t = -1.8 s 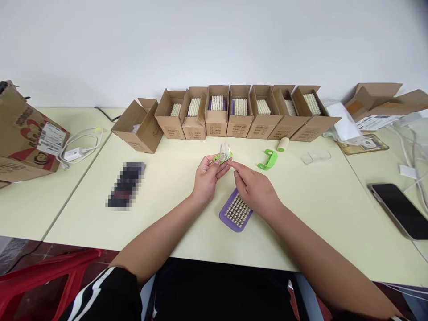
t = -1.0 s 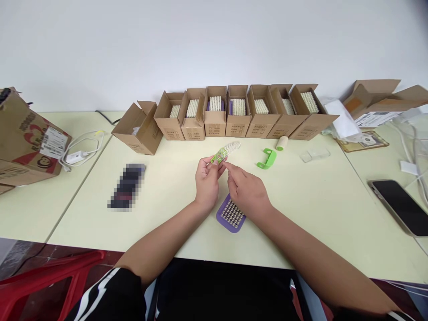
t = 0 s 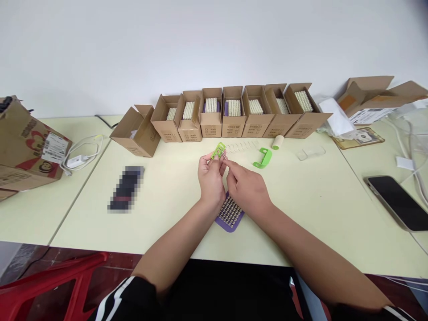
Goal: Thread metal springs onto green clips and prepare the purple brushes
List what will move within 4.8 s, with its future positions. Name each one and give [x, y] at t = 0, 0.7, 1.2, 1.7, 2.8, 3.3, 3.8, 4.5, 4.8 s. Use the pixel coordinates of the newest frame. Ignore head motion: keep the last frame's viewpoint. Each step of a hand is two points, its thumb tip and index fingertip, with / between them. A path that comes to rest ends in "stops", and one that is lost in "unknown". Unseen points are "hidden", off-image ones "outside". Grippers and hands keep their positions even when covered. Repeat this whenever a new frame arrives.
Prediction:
green clip with metal spring: [219, 151] [221, 152] [219, 151] [215, 150] [203, 159] [199, 157] [225, 169] [241, 186] [243, 186]
small screwdriver: hidden hidden hidden [238, 156] [304, 195] stops
left hand: [221, 156]/[215, 157] [224, 157]/[219, 158] [220, 156]/[215, 157] [214, 155]/[210, 157] [199, 161]/[196, 160] [196, 158]/[194, 158] [223, 166]/[219, 167] [254, 190]/[250, 196] [253, 194]/[249, 201]
right hand: [232, 174]/[223, 161] [233, 172]/[225, 160] [234, 167]/[224, 159] [245, 163]/[236, 153] unknown

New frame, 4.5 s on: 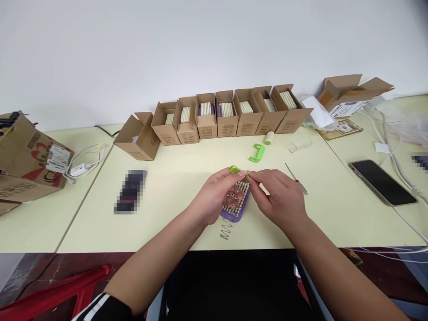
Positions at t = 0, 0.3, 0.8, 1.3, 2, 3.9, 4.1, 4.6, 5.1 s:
green clip with metal spring: [237, 171] [239, 171] [240, 166] [242, 167] [198, 168] [207, 175] [209, 175] [205, 171] [208, 174]
small screwdriver: [298, 181] [298, 181] [298, 181] [298, 181] [298, 181] [291, 172] stops
left hand: [248, 171]/[246, 179] [247, 176]/[246, 183] [245, 175]/[249, 170] [245, 175]/[245, 168] [199, 168]/[195, 167] [208, 172]/[204, 171] stops
right hand: [251, 181]/[245, 178] [251, 178]/[247, 179] [248, 174]/[245, 176] [250, 175]/[247, 174] [298, 183]/[302, 183] [344, 213]/[363, 199] [342, 211]/[355, 199] [336, 213]/[337, 200] unknown

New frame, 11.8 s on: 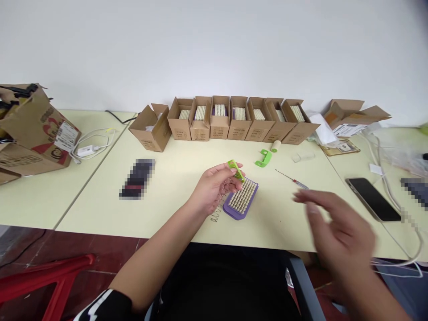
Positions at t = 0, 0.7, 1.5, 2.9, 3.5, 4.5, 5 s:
green clip with metal spring: [236, 170] [253, 185] [254, 176] [264, 180] [260, 180] [259, 180] [258, 184]
left hand: [239, 170]/[242, 167] [255, 185]/[254, 186] [256, 181]/[262, 176] [270, 185]/[268, 184] [263, 192]/[268, 187] [258, 185]/[256, 180] [255, 187]/[252, 188]
right hand: [290, 203]/[286, 189] [259, 191]/[254, 185] [256, 184]/[253, 176] [269, 181]/[262, 179] [265, 186]/[260, 186] [264, 186]/[256, 176] [264, 190]/[254, 180]

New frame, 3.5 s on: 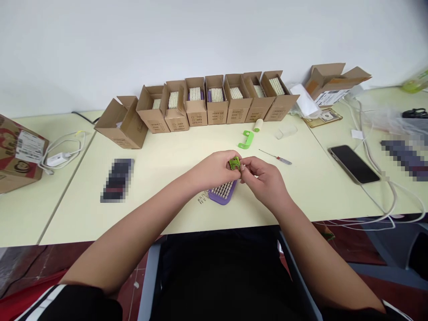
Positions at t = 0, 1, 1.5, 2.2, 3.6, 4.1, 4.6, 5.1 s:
green clip with metal spring: [235, 164] [234, 164] [235, 168] [230, 168] [217, 169] stops
left hand: [238, 176]/[243, 170] [233, 170]/[233, 164] [231, 172]/[230, 173] [224, 171]/[222, 173] [213, 161]/[224, 159] [210, 163]/[221, 159] [216, 168]/[224, 161] [219, 168]/[225, 160]
right hand: [241, 169]/[237, 169] [239, 169]/[231, 160] [240, 173]/[231, 165] [237, 174]/[226, 166] [231, 181]/[228, 180] [238, 183]/[236, 180] [237, 180]/[233, 181] [237, 178]/[236, 185]

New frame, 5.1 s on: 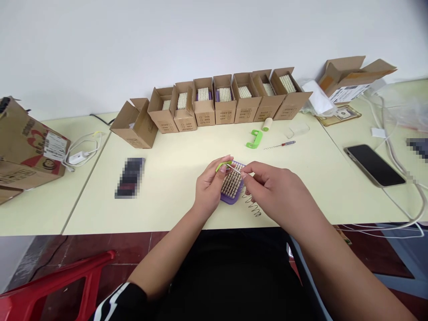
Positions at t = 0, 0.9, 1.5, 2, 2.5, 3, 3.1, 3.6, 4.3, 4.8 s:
green clip with metal spring: [224, 167] [222, 164] [221, 163] [224, 163] [219, 161] [220, 162] [220, 162] [216, 157] stops
thin white stick: [240, 173] [232, 169] [230, 167] [235, 159] [231, 163] [232, 160] [232, 160] [227, 159] stops
left hand: [227, 167]/[233, 159] [224, 165]/[227, 157] [222, 163]/[226, 155] [223, 164]/[228, 155] [220, 160]/[223, 152] [220, 160]/[223, 153] [220, 162]/[224, 155] [218, 157]/[220, 149] stops
right hand: [245, 176]/[245, 184] [240, 175]/[238, 178] [236, 170]/[235, 174] [239, 165]/[246, 169] [234, 163]/[235, 170] [234, 166]/[234, 168] [235, 165]/[236, 168] [229, 161]/[230, 165] [229, 162]/[229, 166] [227, 162]/[233, 163]

